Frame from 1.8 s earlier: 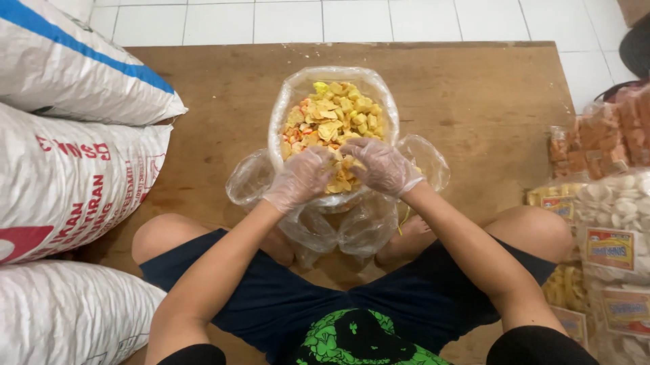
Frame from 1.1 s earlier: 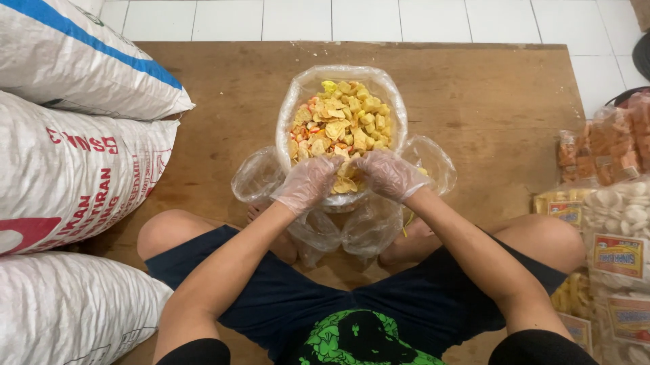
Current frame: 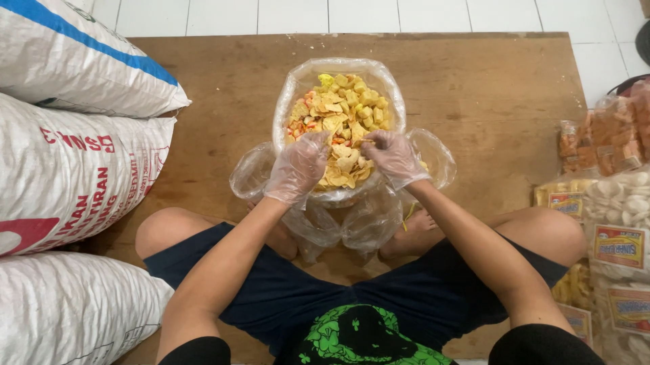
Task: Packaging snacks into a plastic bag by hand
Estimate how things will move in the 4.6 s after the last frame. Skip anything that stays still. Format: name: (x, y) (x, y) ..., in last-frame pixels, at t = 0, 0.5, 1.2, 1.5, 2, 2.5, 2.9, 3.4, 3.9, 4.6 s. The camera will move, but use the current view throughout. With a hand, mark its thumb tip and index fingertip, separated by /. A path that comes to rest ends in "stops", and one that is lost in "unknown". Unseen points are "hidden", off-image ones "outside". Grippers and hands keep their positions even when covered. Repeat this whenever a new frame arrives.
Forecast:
thin yellow chip: (368, 142) (349, 150) (346, 153) (349, 149) (363, 141) (372, 142) (406, 132) (450, 138) hidden hidden
left hand: (328, 148)/(327, 141) (351, 161)/(350, 150) (341, 154)/(344, 149) (345, 151)/(344, 147) (337, 147)/(337, 146) (333, 146)/(331, 151) (354, 147)/(357, 141) (448, 128)/(447, 133) (447, 127)/(449, 125) (324, 145)/(322, 138)
right hand: (356, 146)/(355, 142) (351, 155)/(349, 152) (344, 159)/(341, 148) (353, 155)/(347, 149) (366, 141)/(362, 140) (372, 141)/(374, 135) (411, 133)/(414, 129) (453, 137)/(454, 135) (459, 133)/(462, 130) (371, 156)/(370, 144)

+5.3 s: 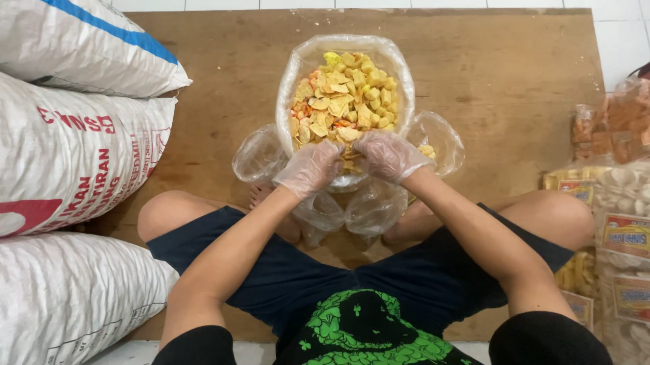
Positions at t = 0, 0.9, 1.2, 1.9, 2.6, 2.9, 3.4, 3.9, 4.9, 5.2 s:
pale round chip: (348, 134) (358, 131) (351, 134) (353, 136) (360, 134) (363, 135) (409, 122) (461, 118) (469, 121) hidden
left hand: (339, 161)/(339, 152) (332, 134)/(334, 133) (334, 138)/(339, 130) (343, 134)/(345, 127) (347, 133)/(349, 130) (343, 137)/(346, 137) (353, 144)/(354, 137) (435, 122)/(438, 121) (457, 117)/(458, 117) (414, 111)/(415, 115)
right hand: (359, 163)/(354, 148) (364, 126)/(362, 124) (360, 131)/(360, 128) (354, 141)/(357, 131) (359, 135)/(363, 128) (362, 138)/(366, 131) (404, 128)/(410, 121) (465, 126)/(468, 124) (466, 128)/(464, 121) (456, 126)/(457, 121)

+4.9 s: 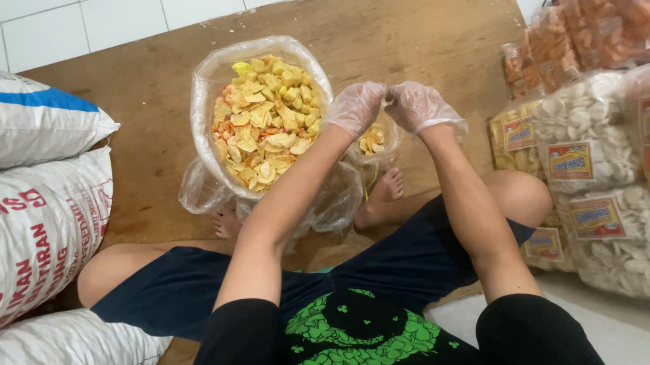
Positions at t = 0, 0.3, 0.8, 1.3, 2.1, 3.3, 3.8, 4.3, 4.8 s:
yellow cube snack: hidden hidden hidden hidden hidden (265, 145) (212, 142) (110, 149) (147, 174)
yellow cube snack: hidden hidden hidden hidden hidden hidden (255, 160) (216, 180) (168, 169)
left hand: (378, 99)/(380, 98) (330, 106)/(332, 109) (248, 154)/(244, 149) (257, 165)/(250, 152) (174, 141)/(168, 143) (271, 148)/(266, 129) (219, 147)/(218, 131) (112, 154)/(129, 155) (138, 166)/(144, 176)
right hand: (390, 107)/(387, 100) (378, 108)/(378, 102) (318, 125)/(319, 121) (314, 136)/(306, 122) (307, 141)/(315, 130) (275, 154)/(267, 138) (254, 168)/(241, 154) (206, 187)/(201, 177) (168, 182)/(155, 170)

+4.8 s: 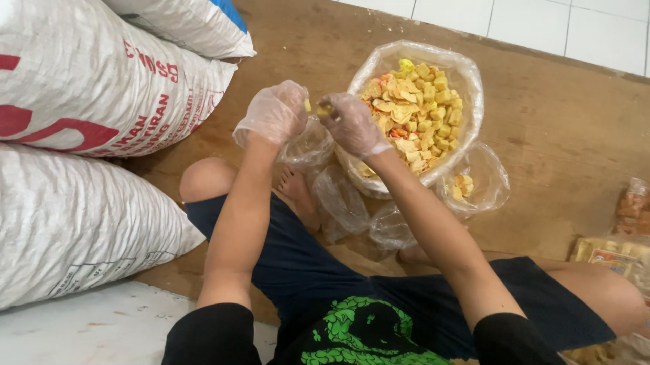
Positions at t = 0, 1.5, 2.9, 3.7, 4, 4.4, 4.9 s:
left hand: (308, 96)/(302, 106) (298, 123)/(277, 123) (288, 135)/(277, 131) (429, 127)/(448, 120) (418, 130)/(422, 135) (398, 146)/(395, 145) (340, 116)/(326, 119)
right hand: (315, 121)/(315, 106) (466, 149)/(472, 139) (461, 153)/(468, 142) (444, 134)/(444, 115) (440, 132)/(441, 108) (433, 138)/(433, 128) (405, 129)/(411, 117)

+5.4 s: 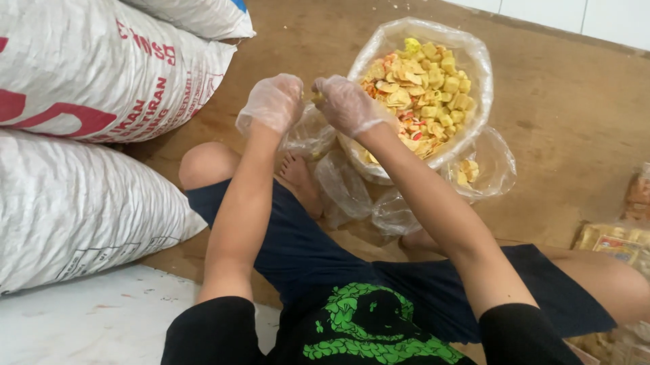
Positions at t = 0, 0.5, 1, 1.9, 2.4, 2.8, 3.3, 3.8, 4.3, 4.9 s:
yellow cube snack: hidden hidden hidden hidden hidden hidden hidden hidden (442, 118) (371, 102)
left hand: (292, 96)/(291, 103) (295, 90)/(295, 90) (326, 108)/(318, 113) (342, 130)/(328, 121) (333, 134)/(322, 134) (331, 126)/(322, 126) (409, 109)/(406, 113) (429, 117)/(426, 114) (412, 114)/(420, 113) (337, 74)/(343, 64)
right hand: (316, 102)/(317, 92) (314, 95)/(312, 79) (401, 76)/(402, 71) (459, 122)/(462, 109) (459, 127)/(462, 115) (459, 124)/(460, 113) (444, 127)/(441, 118) (456, 136)/(451, 130) (446, 127)/(447, 110) (376, 100)/(371, 95)

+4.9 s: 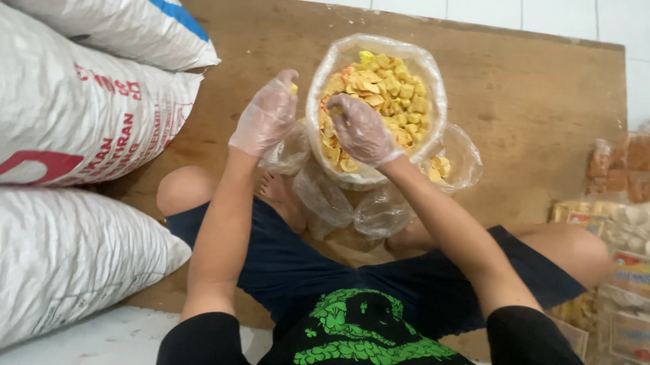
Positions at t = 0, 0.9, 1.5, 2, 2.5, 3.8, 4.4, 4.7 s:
yellow cube snack: (334, 112) (278, 114) (276, 145) stops
left hand: (292, 89)/(297, 80) (254, 108)/(254, 115) (257, 113)/(256, 115) (312, 112)/(309, 115) (382, 131)/(396, 123) (360, 127)/(366, 129) (373, 129)/(382, 123) (380, 126)/(383, 113)
right hand: (333, 109)/(327, 106) (272, 121)/(273, 110) (285, 114)/(282, 105) (388, 110)/(385, 95) (402, 115)/(404, 116) (400, 132)/(401, 121) (386, 137)/(389, 120) (387, 126)/(394, 115)

